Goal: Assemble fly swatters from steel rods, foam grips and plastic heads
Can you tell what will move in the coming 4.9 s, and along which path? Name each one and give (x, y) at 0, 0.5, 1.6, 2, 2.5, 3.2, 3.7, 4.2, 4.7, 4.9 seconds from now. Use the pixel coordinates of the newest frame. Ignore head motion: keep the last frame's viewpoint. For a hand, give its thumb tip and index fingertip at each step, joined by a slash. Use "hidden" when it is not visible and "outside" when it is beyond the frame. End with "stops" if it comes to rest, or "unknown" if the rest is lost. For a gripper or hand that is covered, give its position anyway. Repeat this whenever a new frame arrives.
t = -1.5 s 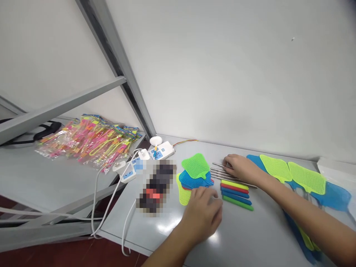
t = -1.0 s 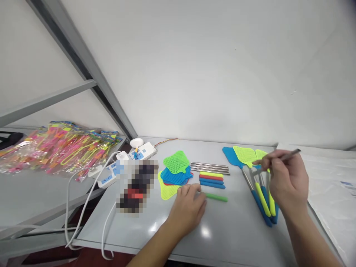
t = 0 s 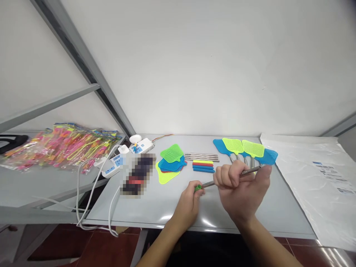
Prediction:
telescopic steel rod: (234, 177) (206, 176) (181, 169) (162, 162) (161, 158) (169, 171) (168, 171) (186, 177) (197, 183) (199, 185)
green foam grip: (197, 188) (194, 191) (176, 187) (163, 183) (161, 186) hidden hidden hidden hidden hidden
green plastic swatter head: (172, 153) (172, 153) (172, 153) (172, 153) (172, 153) (172, 157) (171, 151) (194, 147) (215, 155) (218, 155)
left hand: (199, 190)/(204, 190) (201, 187)/(205, 190) (181, 187)/(187, 186) (163, 186)/(169, 194) (163, 189)/(169, 196) (168, 181)/(172, 189) (167, 181)/(172, 189) (185, 189)/(188, 201) (194, 196)/(195, 207) (195, 198)/(196, 208)
right hand: (270, 160)/(240, 187) (203, 169)/(205, 189) (176, 160)/(175, 181) (163, 144)/(163, 161) (159, 145)/(163, 167) (168, 148)/(180, 151) (169, 144)/(170, 146) (199, 139)/(200, 144) (224, 155)/(225, 163) (228, 157)/(228, 163)

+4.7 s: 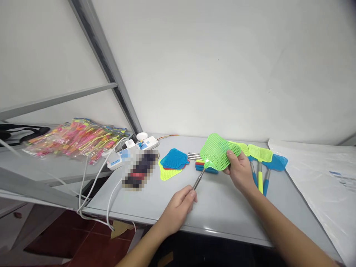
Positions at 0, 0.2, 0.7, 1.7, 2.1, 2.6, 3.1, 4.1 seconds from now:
telescopic steel rod: (199, 179) (201, 181) (201, 182) (204, 168) (216, 150) (220, 168) (227, 161) (244, 156)
green foam grip: hidden hidden hidden (186, 193) (195, 163) (204, 182) (211, 175) (204, 178)
green plastic swatter head: (218, 152) (222, 153) (223, 154) (225, 147) (242, 135) (240, 150) (247, 143) (283, 129)
left hand: (194, 192)/(195, 204) (195, 193)/(196, 205) (196, 192)/(197, 204) (207, 167)/(205, 180) (221, 150)/(214, 159) (221, 166)/(220, 176) (221, 166)/(217, 177) (225, 167)/(218, 179)
right hand: (227, 150)/(228, 159) (231, 151)/(232, 159) (232, 151)/(233, 157) (230, 144)/(237, 153) (238, 136)/(244, 151) (235, 151)/(242, 167) (241, 146)/(250, 156) (239, 155)/(232, 163)

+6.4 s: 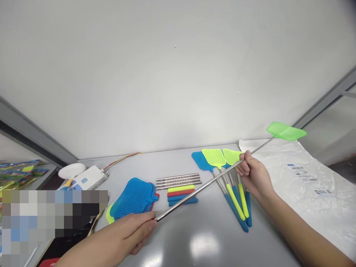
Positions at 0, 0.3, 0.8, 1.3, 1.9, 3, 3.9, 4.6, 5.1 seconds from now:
telescopic steel rod: (215, 179) (224, 175) (224, 176) (249, 155) (257, 158) (252, 200) (200, 255) (213, 245) (204, 240)
green foam grip: hidden hidden hidden hidden (172, 223) outside outside outside outside
green plastic swatter head: (286, 131) (308, 120) (315, 113) (341, 74) hidden outside (278, 191) (294, 192) (248, 196)
left hand: (153, 224)/(155, 225) (158, 225)/(160, 232) (153, 238)/(150, 254) (175, 221)/(174, 242) (173, 220)/(177, 236) outside outside outside (180, 265)/outside
right hand: (248, 150)/(241, 159) (243, 157)/(236, 164) (241, 156)/(234, 166) (212, 183)/(208, 189) (205, 193)/(200, 197) (248, 192)/(233, 189) (293, 213)/(299, 237) (293, 198)/(280, 195) (240, 208)/(232, 194)

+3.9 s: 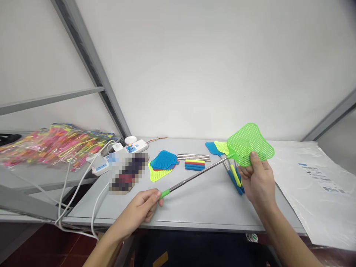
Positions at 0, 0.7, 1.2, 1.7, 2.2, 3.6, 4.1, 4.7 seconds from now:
telescopic steel rod: (200, 174) (208, 175) (204, 177) (227, 166) (236, 159) stops
green foam grip: (160, 196) (173, 189) (190, 183) (228, 190) (232, 177) (239, 173) stops
green plastic swatter head: (250, 145) (263, 150) (238, 159) (228, 137) (241, 135) (231, 146) stops
left hand: (159, 193)/(160, 208) (171, 186)/(169, 202) (189, 181)/(189, 196) (236, 189)/(230, 198) (230, 182)/(237, 192) (234, 188)/(240, 198) (232, 181)/(235, 186) (232, 178)/(236, 169)
right hand: (254, 153)/(260, 171) (259, 150)/(255, 153) (228, 159)/(227, 157) (225, 150)/(223, 160) (234, 146)/(236, 156) (234, 161)/(241, 169) (240, 158)/(246, 169) (248, 174)/(256, 184)

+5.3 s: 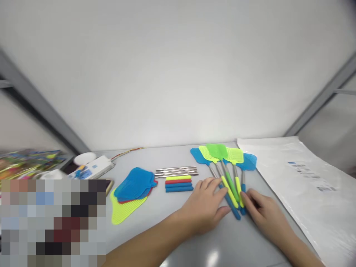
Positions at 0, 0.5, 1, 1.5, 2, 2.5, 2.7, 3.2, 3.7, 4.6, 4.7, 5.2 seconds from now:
green plastic swatter head: (217, 151) (217, 151) (213, 151) (214, 151) (207, 153) stops
telescopic steel rod: (176, 168) (176, 168) (176, 168) (176, 168) (170, 170) (170, 170) (170, 161) (223, 161) (226, 165) (193, 167) (192, 168) (183, 177)
blue foam grip: (179, 190) (179, 190) (179, 190) (179, 190) (179, 190) (176, 198) (176, 193) (175, 197) (181, 199) stops
left hand: (228, 209)/(227, 189) (181, 201)/(183, 193) (182, 201)/(189, 193) (180, 198)/(187, 190) (177, 197)/(176, 196) (175, 201)/(173, 197) (175, 204)/(173, 196) (170, 202)/(170, 201) (174, 208)/(183, 197) (188, 205)/(186, 205) stops
right hand: (237, 195)/(249, 208) (218, 173)/(229, 181) (221, 167)/(228, 176) (220, 164)/(229, 172) (170, 167)/(174, 168) (168, 170)/(169, 171) (172, 162)/(171, 162) (223, 155)/(217, 160) (231, 155)/(224, 164) (195, 142)/(198, 173) (192, 143)/(196, 175) (173, 169)/(175, 189)

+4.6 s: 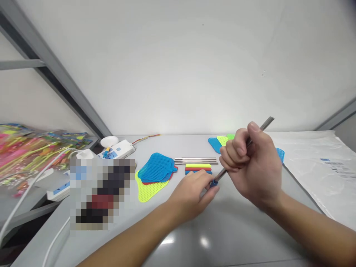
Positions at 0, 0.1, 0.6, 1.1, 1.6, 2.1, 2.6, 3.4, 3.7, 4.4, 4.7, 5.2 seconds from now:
telescopic steel rod: (244, 150) (240, 151) (223, 160) (217, 165) (216, 170) (240, 156) (240, 162) (237, 166) (223, 199) (220, 234) (213, 240) (204, 215)
blue foam grip: (211, 184) (211, 184) (212, 184) (213, 184) (214, 186) (219, 177) (219, 182) (199, 161) (199, 168) (198, 200) (187, 209) (178, 198)
left hand: (217, 189)/(215, 190) (217, 189)/(214, 189) (215, 188)/(213, 189) (215, 191)/(211, 191) (218, 194)/(214, 191) (217, 191)/(208, 196) (216, 195)/(208, 198) (182, 154)/(188, 160) (181, 144)/(198, 153) (178, 177)/(197, 191) (171, 182)/(175, 210) (156, 180)/(169, 191)
right hand: (251, 121)/(251, 156) (247, 122)/(249, 157) (215, 151)/(215, 171) (220, 137)/(231, 170) (223, 145)/(235, 176) (265, 114)/(273, 142) (267, 120)/(266, 149) (243, 164)/(233, 171) (216, 198)/(208, 209) (215, 219)/(209, 235) (212, 229)/(212, 244) (205, 211)/(205, 221)

